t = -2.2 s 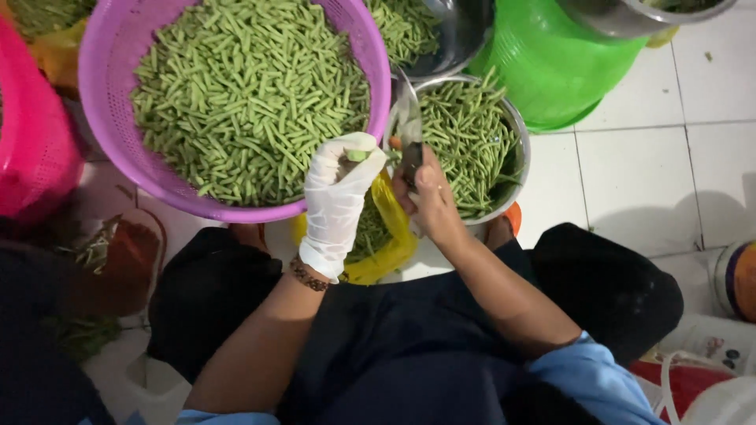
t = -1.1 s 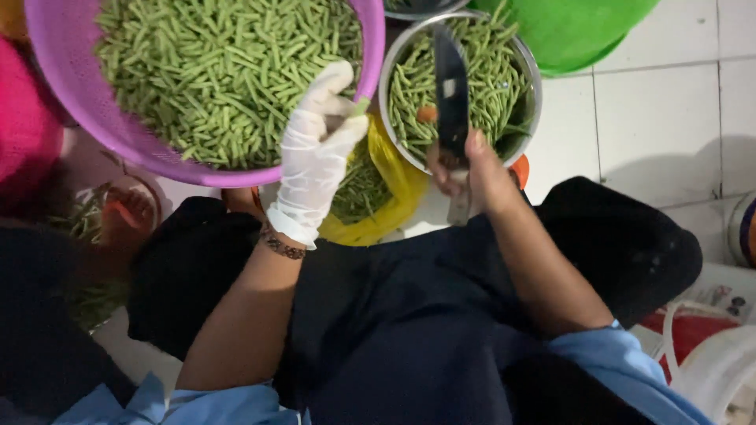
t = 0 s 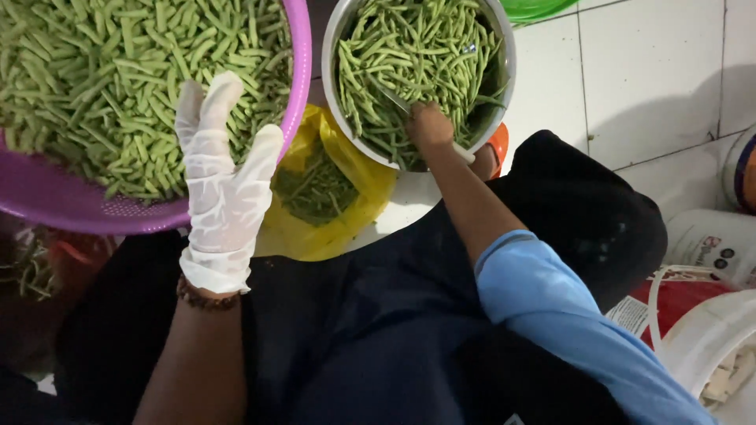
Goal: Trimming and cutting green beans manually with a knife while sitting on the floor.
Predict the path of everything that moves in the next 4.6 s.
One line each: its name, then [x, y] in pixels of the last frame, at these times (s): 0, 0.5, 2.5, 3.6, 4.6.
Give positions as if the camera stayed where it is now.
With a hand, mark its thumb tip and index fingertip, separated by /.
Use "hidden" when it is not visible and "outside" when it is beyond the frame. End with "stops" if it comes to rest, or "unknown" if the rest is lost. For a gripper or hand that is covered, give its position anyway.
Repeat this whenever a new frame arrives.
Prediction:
kitchen knife with white handle: [416, 114] [487, 74] [381, 85] [274, 139] [285, 117]
green bean: hidden hidden [301, 163] [281, 162] [263, 172]
left hand: [272, 139]/[240, 91] [316, 142]/[305, 98] [307, 189]/[309, 157] [288, 169]/[285, 157] [276, 169]/[253, 158]
right hand: [411, 126]/[416, 116] [468, 95]/[472, 88] [387, 90]/[371, 123] [283, 155]/[274, 130] [302, 127]/[277, 144]

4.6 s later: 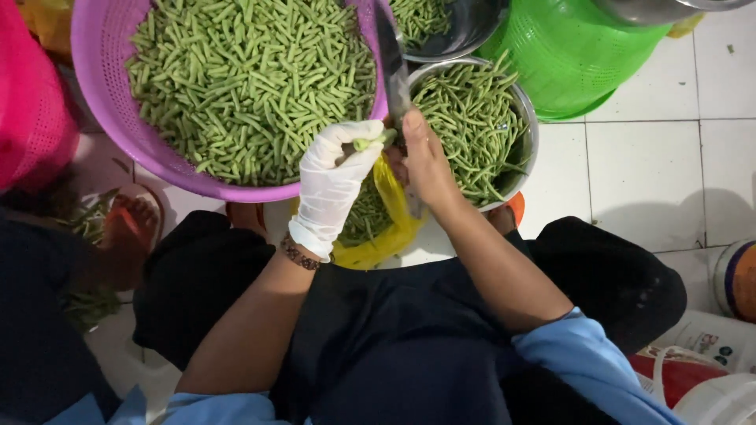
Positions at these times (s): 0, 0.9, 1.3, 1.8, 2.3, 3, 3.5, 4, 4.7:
kitchen knife with white handle: [400, 104] [402, 173] [484, 145] [488, 116] [442, 153] [417, 176] [409, 124] [420, 172] [398, 178]
green bean: hidden hidden hidden hidden [383, 170] [372, 130] [367, 137] [359, 136] [384, 188]
left hand: [382, 142]/[370, 128] [316, 109]/[282, 50] [375, 120]/[372, 68] [400, 148]/[402, 119] [394, 156]/[393, 148] [380, 125]/[372, 110] [379, 142]/[366, 131] [359, 138]/[348, 97] [395, 174]/[393, 169]
right hand: [417, 110]/[381, 127] [413, 163]/[391, 165] [470, 145]/[473, 142] [472, 130]/[470, 125] [436, 145]/[421, 113] [429, 152]/[412, 191] [425, 142]/[396, 126] [434, 163]/[406, 167] [410, 186]/[400, 146]

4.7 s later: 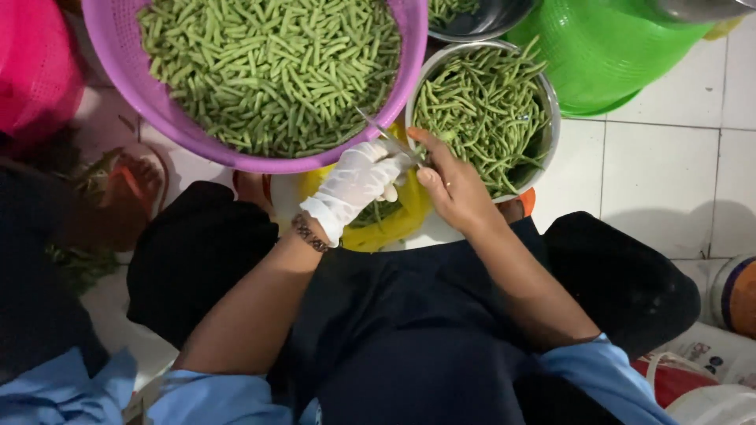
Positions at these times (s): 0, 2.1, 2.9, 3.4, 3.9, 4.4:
kitchen knife with white handle: [413, 158] [465, 117] [475, 94] [421, 71] [316, 5] [303, 20]
green bean: hidden hidden hidden [383, 72] [113, 9] [68, 11]
left hand: [409, 155]/[407, 150] [269, 66]/[250, 14] [167, 19]/outside [362, 83]/[338, 50] [125, 70]/[160, 42] [97, 88]/[131, 53]
right hand: [427, 167]/[419, 125] [459, 115]/[457, 111] [466, 96]/[473, 93] [396, 81]/[392, 39] [310, 17]/[310, 12] [300, 29]/[312, 26]

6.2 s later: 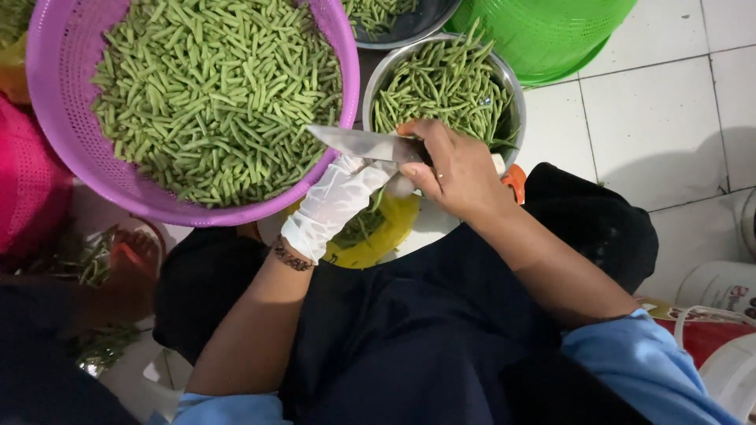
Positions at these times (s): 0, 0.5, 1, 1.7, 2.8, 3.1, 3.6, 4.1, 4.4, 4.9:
kitchen knife with white handle: [404, 150] [380, 135] [395, 165] [398, 129] [377, 167] [481, 107] [425, 132] [432, 109] [425, 97] [435, 93]
green bean: [378, 195] [365, 161] [336, 139] [355, 153] hidden hidden hidden hidden hidden hidden
left hand: [389, 166]/[388, 164] [376, 163]/[382, 152] [345, 137]/[329, 124] [355, 151]/[354, 141] [289, 111]/[261, 47] [303, 114]/[279, 45] [318, 111]/[303, 53] [312, 112]/[298, 56] [325, 131]/[314, 84] [392, 160]/[382, 139]
right hand: [401, 172]/[403, 125] [381, 147]/[391, 121] [416, 165]/[376, 156] [426, 90]/[393, 170] [369, 170]/[369, 179] [471, 112]/[469, 109] [425, 141]/[432, 124] [430, 120]/[423, 114] [418, 108]/[417, 109] [424, 122]/[418, 105]

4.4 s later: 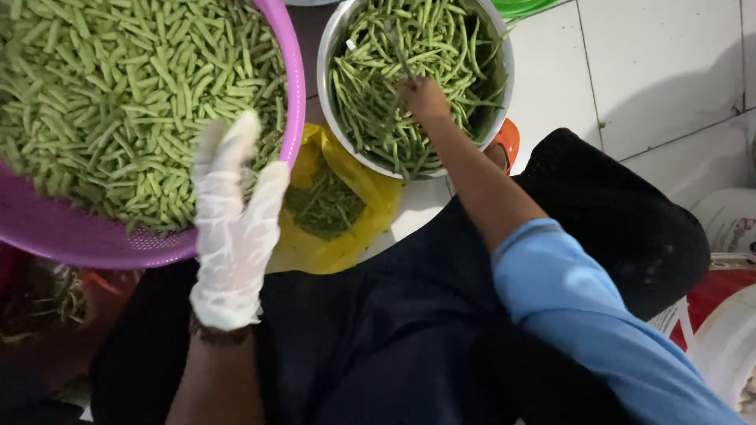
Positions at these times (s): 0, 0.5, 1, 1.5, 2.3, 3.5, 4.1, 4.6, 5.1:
kitchen knife with white handle: [409, 76] [408, 110] [384, 172] [381, 201] [426, 168] [377, 167] [396, 152] [386, 168] [408, 110]
green bean: hidden [367, 179] [339, 232] [354, 207] [352, 190] [370, 216] [327, 168] [337, 195] hidden
left hand: [282, 174]/[257, 122] [370, 185]/[355, 159] [338, 218]/[356, 189] [348, 199]/[359, 168] [344, 196]/[356, 172] [366, 229]/[362, 204] [316, 184]/[297, 168] [332, 192]/[329, 166] [225, 180]/[177, 135]
right hand: [401, 90]/[401, 89] [397, 149]/[390, 122] [399, 189]/[368, 114] [384, 215]/[393, 115] [405, 196]/[396, 118] [392, 149]/[369, 182] [417, 175]/[381, 133] [411, 140]/[379, 203] [390, 115]/[386, 123]

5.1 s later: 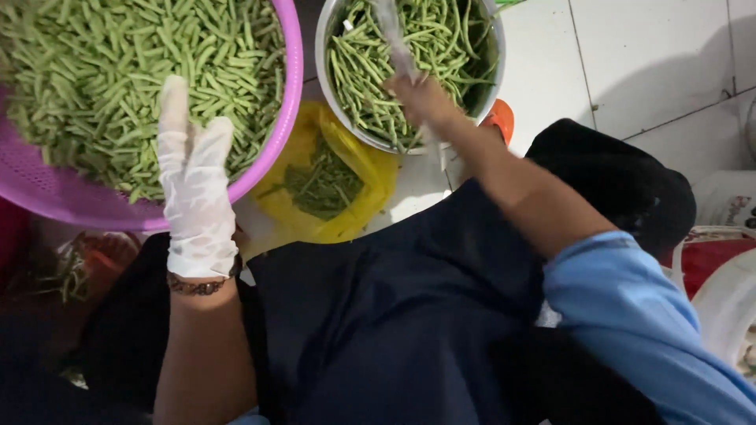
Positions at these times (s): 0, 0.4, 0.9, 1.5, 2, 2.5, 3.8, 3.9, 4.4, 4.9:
kitchen knife with white handle: [409, 78] [432, 48] [443, 51] [439, 27] [415, 96] [387, 121] [353, 199] [344, 197] [338, 171] [343, 147]
green bean: hidden hidden hidden [412, 5] [353, 125] [380, 158] [319, 152] [319, 149] [333, 160] [333, 179]
left hand: [222, 133]/[173, 85] [283, 143]/[262, 92] [283, 135]/[272, 95] [342, 133]/[325, 90] [363, 157]/[354, 144] [378, 175]/[380, 160] [299, 156]/[285, 156] [300, 160]/[283, 161] [318, 166]/[312, 156] [328, 177]/[332, 151]
right hand: [390, 83]/[387, 93] [419, 49]/[416, 36] [426, 51]/[427, 40] [406, 26]/[407, 38] [427, 123]/[395, 70] [392, 133]/[378, 125] [369, 191]/[343, 193] [361, 197]/[335, 172] [343, 179]/[323, 147] [368, 146]/[330, 155]

